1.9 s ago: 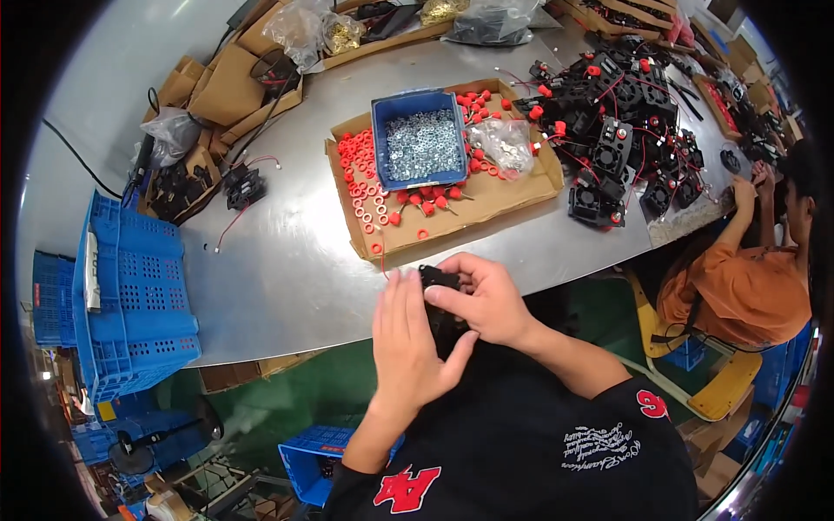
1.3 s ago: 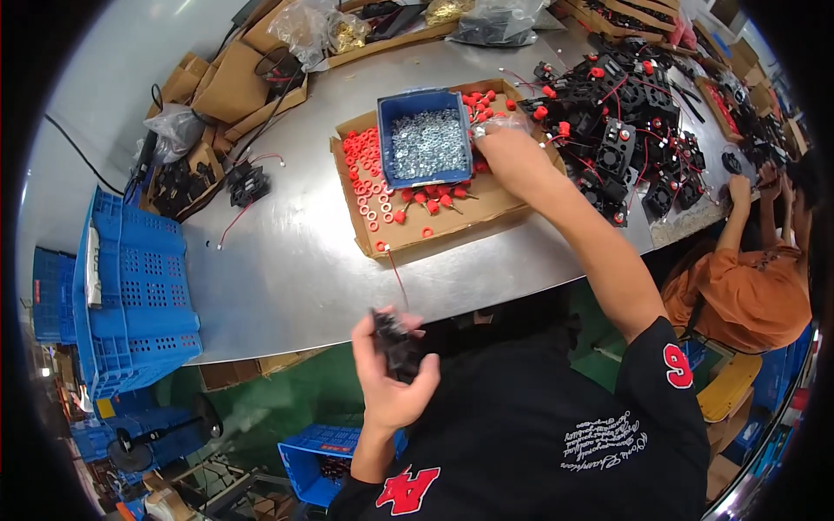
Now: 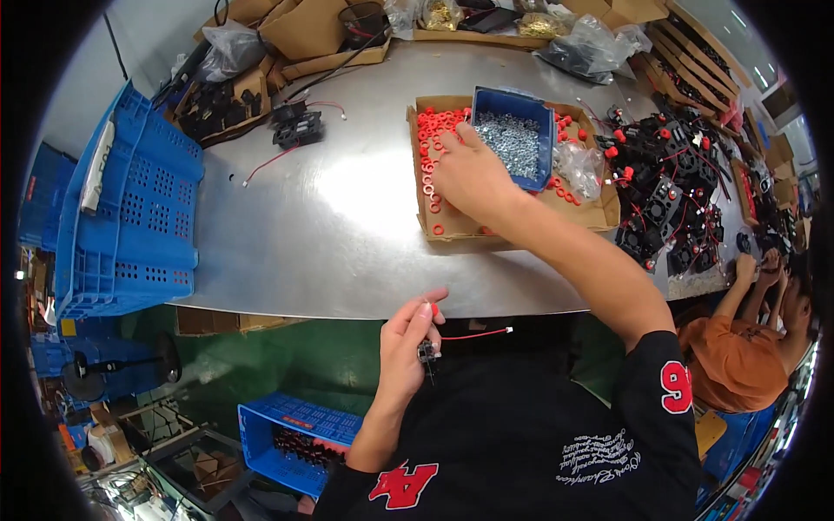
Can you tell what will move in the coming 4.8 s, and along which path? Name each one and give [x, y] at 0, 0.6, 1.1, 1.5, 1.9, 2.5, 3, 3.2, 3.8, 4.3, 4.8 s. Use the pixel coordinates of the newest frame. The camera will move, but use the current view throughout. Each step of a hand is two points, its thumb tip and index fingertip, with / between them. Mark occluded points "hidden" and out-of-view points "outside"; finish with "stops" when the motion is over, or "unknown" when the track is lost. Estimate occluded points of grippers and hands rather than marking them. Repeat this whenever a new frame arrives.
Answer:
black fan assembly with red wire: [426, 354] [462, 366] [472, 372] [476, 352] [470, 331] [493, 297] [495, 306] [497, 304] [503, 297] [496, 283] [501, 281]
red-capped binding post: hidden [464, 307] [483, 315] [489, 299] [518, 271] [527, 295] [505, 293] [503, 296] [511, 293] [504, 282] [509, 281]
red plastic collar washer: hidden [476, 300] [490, 305] [488, 301] [513, 272] [524, 291] [505, 293] [502, 296] hidden hidden hidden
red plastic ring: [485, 231] [485, 231] [485, 231] [485, 231] [485, 231] [485, 231] [485, 231] [485, 231] [485, 231] [485, 231] [499, 248]
left hand: [426, 303]/[440, 288] [469, 315]/[475, 305] [484, 319]/[482, 326] [487, 306]/[491, 321] [453, 274]/[502, 302] [511, 321]/[489, 274] [496, 307]/[500, 301] [497, 304]/[500, 304] [515, 310]/[492, 286] [504, 298]/[476, 287] [508, 297]/[480, 283]
right hand: [456, 180]/[460, 180] [492, 292]/[474, 290] [503, 302]/[492, 297] [499, 301]/[486, 279] [531, 274]/[528, 260] [537, 289]/[523, 268] [515, 300]/[521, 280] [515, 299]/[517, 283] [523, 305]/[539, 268] [534, 283]/[536, 253] [492, 229]/[484, 230]

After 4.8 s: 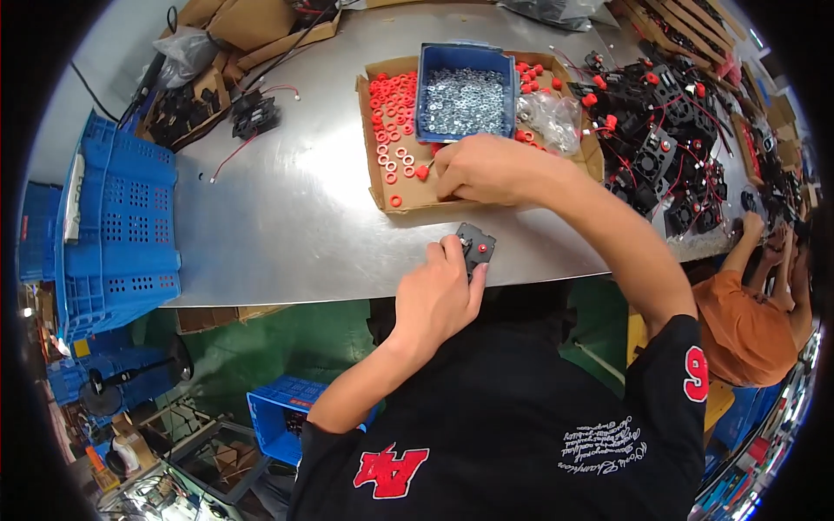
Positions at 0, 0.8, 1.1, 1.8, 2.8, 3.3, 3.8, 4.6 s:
red plastic ring: [464, 213] [490, 244] [486, 248] [485, 251] [483, 248] [489, 250] [485, 252] [480, 250]
right hand: [458, 193]/[450, 194] [502, 252]/[499, 239] [509, 254]/[498, 236] [553, 133]/[555, 126] [557, 123]/[562, 119] [575, 129]/[576, 121] [497, 251]/[492, 242] [468, 109]/[466, 109]

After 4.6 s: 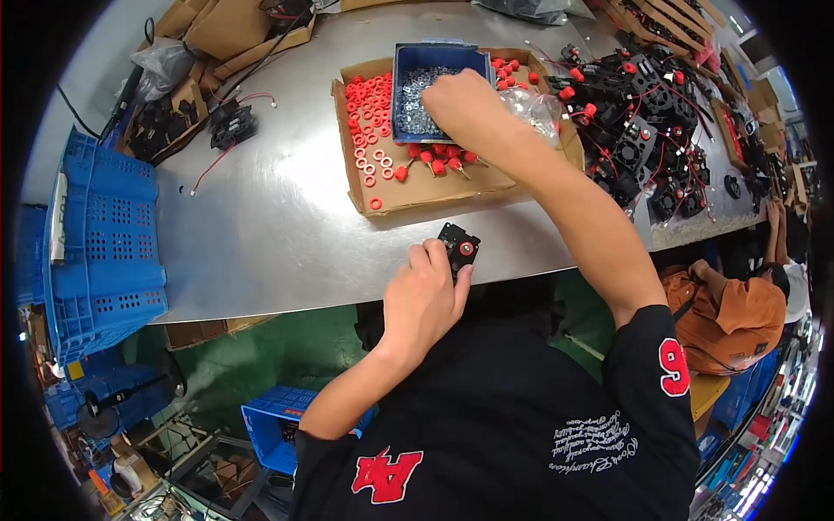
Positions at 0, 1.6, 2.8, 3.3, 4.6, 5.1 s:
right hand: [449, 107]/[446, 108] [482, 266]/[488, 255] [483, 256]/[476, 245] [489, 258]/[486, 247] [472, 271]/[472, 257] [474, 267]/[475, 258]

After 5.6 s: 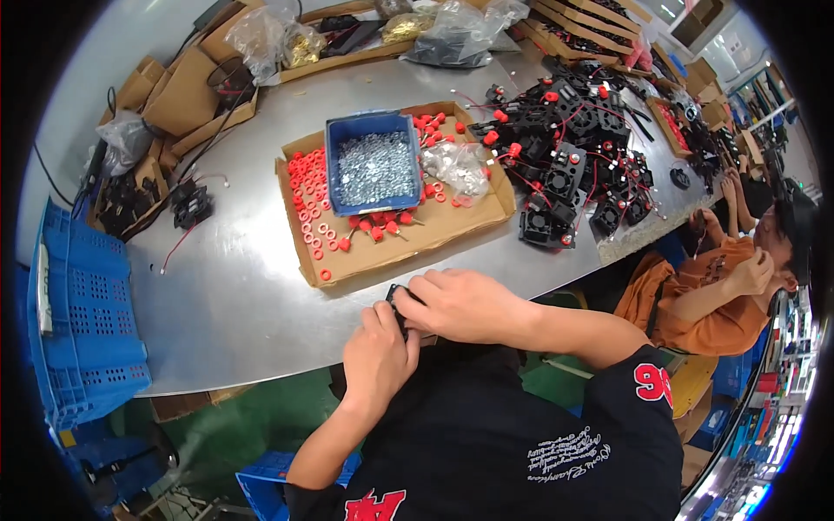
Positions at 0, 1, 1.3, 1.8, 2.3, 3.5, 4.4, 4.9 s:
black fan assembly with red wire: [397, 307] [406, 302] [419, 335] [535, 184] hidden hidden hidden hidden
black fan assembly with red wire: [194, 207] [194, 207] [194, 207] [194, 207] [199, 200] [361, 331] [393, 384] [384, 378]
red-capped binding post: hidden [415, 301] [436, 310] [537, 180] hidden hidden hidden hidden
red-capped binding post: hidden hidden hidden hidden hidden hidden [448, 189] [377, 335]
left hand: [415, 326]/[388, 317] [418, 317]/[386, 312] [395, 326]/[411, 309] [409, 333]/[399, 315] [214, 207]/[191, 187] [361, 340]/[352, 312] [380, 348]/[399, 356] [365, 338]/[386, 327]
right hand: [423, 319]/[430, 304] [441, 298]/[432, 276] [430, 351]/[416, 276] [510, 199]/[562, 139] [495, 261]/[510, 234] [377, 367]/[380, 335] [450, 190]/[455, 177] [366, 305]/[354, 291]

